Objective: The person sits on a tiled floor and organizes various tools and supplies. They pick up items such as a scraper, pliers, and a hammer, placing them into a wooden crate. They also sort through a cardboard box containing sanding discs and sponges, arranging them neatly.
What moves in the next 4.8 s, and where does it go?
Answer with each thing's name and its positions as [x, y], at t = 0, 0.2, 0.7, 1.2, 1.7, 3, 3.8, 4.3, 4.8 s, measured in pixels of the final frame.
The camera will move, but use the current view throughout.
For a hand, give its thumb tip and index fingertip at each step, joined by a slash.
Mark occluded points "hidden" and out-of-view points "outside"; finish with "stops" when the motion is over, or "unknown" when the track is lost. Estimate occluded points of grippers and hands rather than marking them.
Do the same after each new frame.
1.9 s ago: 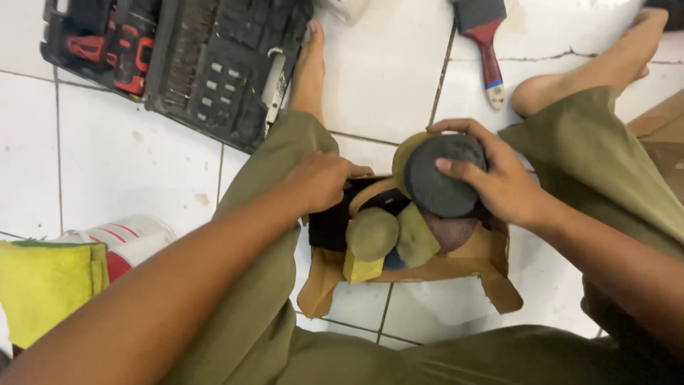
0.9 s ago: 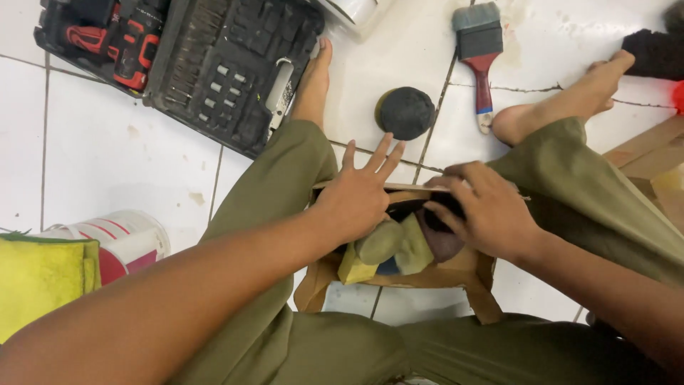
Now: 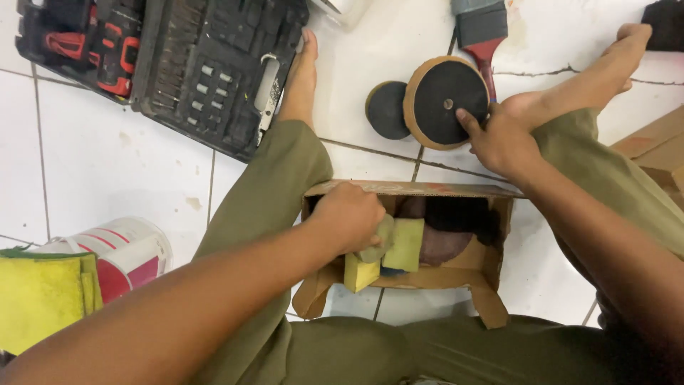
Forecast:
large orange pad with black backing: [447, 103] [465, 122] stops
olive round foam pad: [375, 238] [375, 242] [438, 116] [441, 123] stops
yellow rectangular sponge: [361, 272] [361, 272] [361, 272] [363, 265] [405, 278] outside stops
green square sanding sponge: [404, 244] [404, 244] [404, 244] [400, 246] [420, 257] [529, 57] stops
black block sponge: [324, 238] [324, 238] [324, 238] [324, 238] [324, 238] [321, 215] [449, 75] outside outside
yellow peanut-shaped sponge: hidden hidden hidden hidden hidden hidden [460, 109] outside outside
blue round pad: [391, 272] [391, 272] [391, 272] [391, 272] [391, 272] [391, 272] [391, 272] [391, 272] [394, 253]
large maroon round pad: [441, 237] [441, 237] [441, 237] [441, 237] [441, 237] [441, 237] [441, 237] [441, 237] [424, 225]
black oval sponge: [460, 216] [460, 216] [460, 216] [460, 216] [460, 216] [460, 216] [460, 216] [460, 216] [443, 200]
left hand: [375, 234]/[359, 225] [379, 226]/[368, 227] [429, 111]/[430, 82] [366, 238]/[366, 233] [379, 252]/[385, 228] [359, 212]/[363, 206] [448, 76]/[477, 22] [476, 60]/outside [398, 267]/[380, 219]
right hand: [463, 110]/[488, 113] [453, 165]/[478, 114] [455, 117]/[457, 91] [430, 260]/[422, 243] [433, 283]/[413, 229] [360, 223]/[370, 187] [470, 38]/[465, 27] [539, 92]/[524, 74] [454, 243]/[438, 193]

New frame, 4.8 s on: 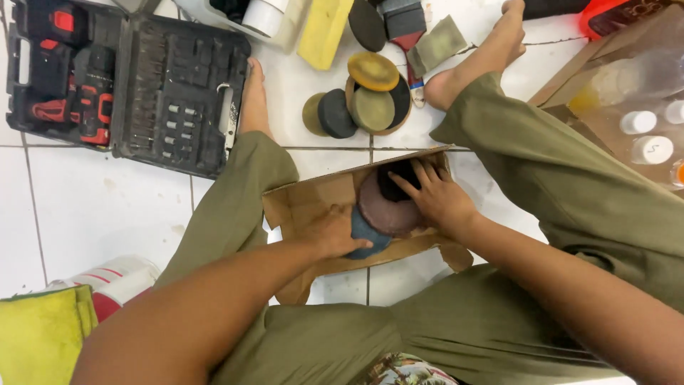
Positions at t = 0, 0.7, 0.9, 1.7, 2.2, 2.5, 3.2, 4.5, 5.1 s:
yellow peanut-shaped sponge: outside outside outside outside outside outside [372, 6] [381, 188] [405, 177]
blue round pad: [368, 234] [360, 219] [349, 173] [336, 107] [333, 95] [340, 93] [330, 91] stops
large maroon round pad: [389, 203] [386, 185] [389, 130] [353, 73] [356, 66] stops
black oval sponge: [402, 179] [398, 178] [412, 124] [374, 68] [387, 60] stops
left hand: [373, 245]/[351, 208] [390, 196]/[378, 183] [390, 154]/[382, 126] [333, 71]/[312, 68] [339, 92]/[328, 63] [350, 74]/[353, 63] [331, 130]/[326, 115] [321, 132]/[333, 91] [303, 146]/[325, 104]
right hand: [422, 215]/[394, 172] [417, 198]/[401, 178] [427, 156]/[412, 115] [381, 107]/[371, 66] outside outside [390, 4]/outside [406, 183]/[414, 157] [443, 170]/[444, 154]

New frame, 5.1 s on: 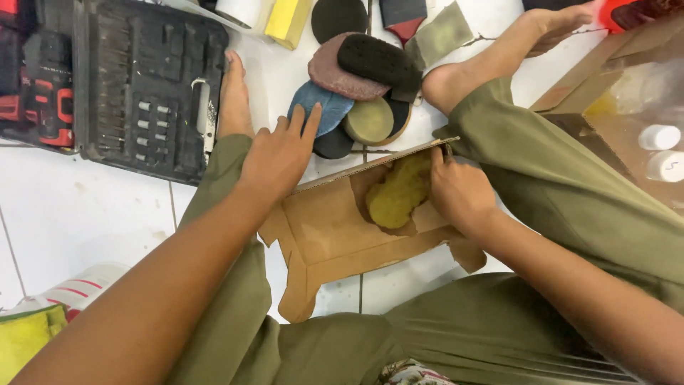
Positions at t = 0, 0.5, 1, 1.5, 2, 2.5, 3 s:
yellow peanut-shaped sponge: [400, 190] [389, 200] stops
blue round pad: [322, 107] [315, 108] [304, 98] [297, 113] hidden hidden hidden
large maroon round pad: [347, 68] [346, 71] [387, 36] [377, 63] [318, 98] [351, 216] [322, 212]
black oval sponge: [378, 63] [371, 60] [401, 36] [438, 8] [412, 39] stops
left hand: [292, 155]/[315, 110] [298, 140]/[317, 103] [276, 124]/[294, 89] [261, 101]/[272, 111] [204, 50]/[274, 57] [329, 237]/[349, 186] [294, 195]/[286, 195]
right hand: [440, 180]/[441, 162] [377, 109]/[352, 47] [424, 47]/[417, 18] [419, 54]/[403, 48] [349, 152]/[331, 148] [347, 221]/[369, 174] [306, 216]/[324, 192]

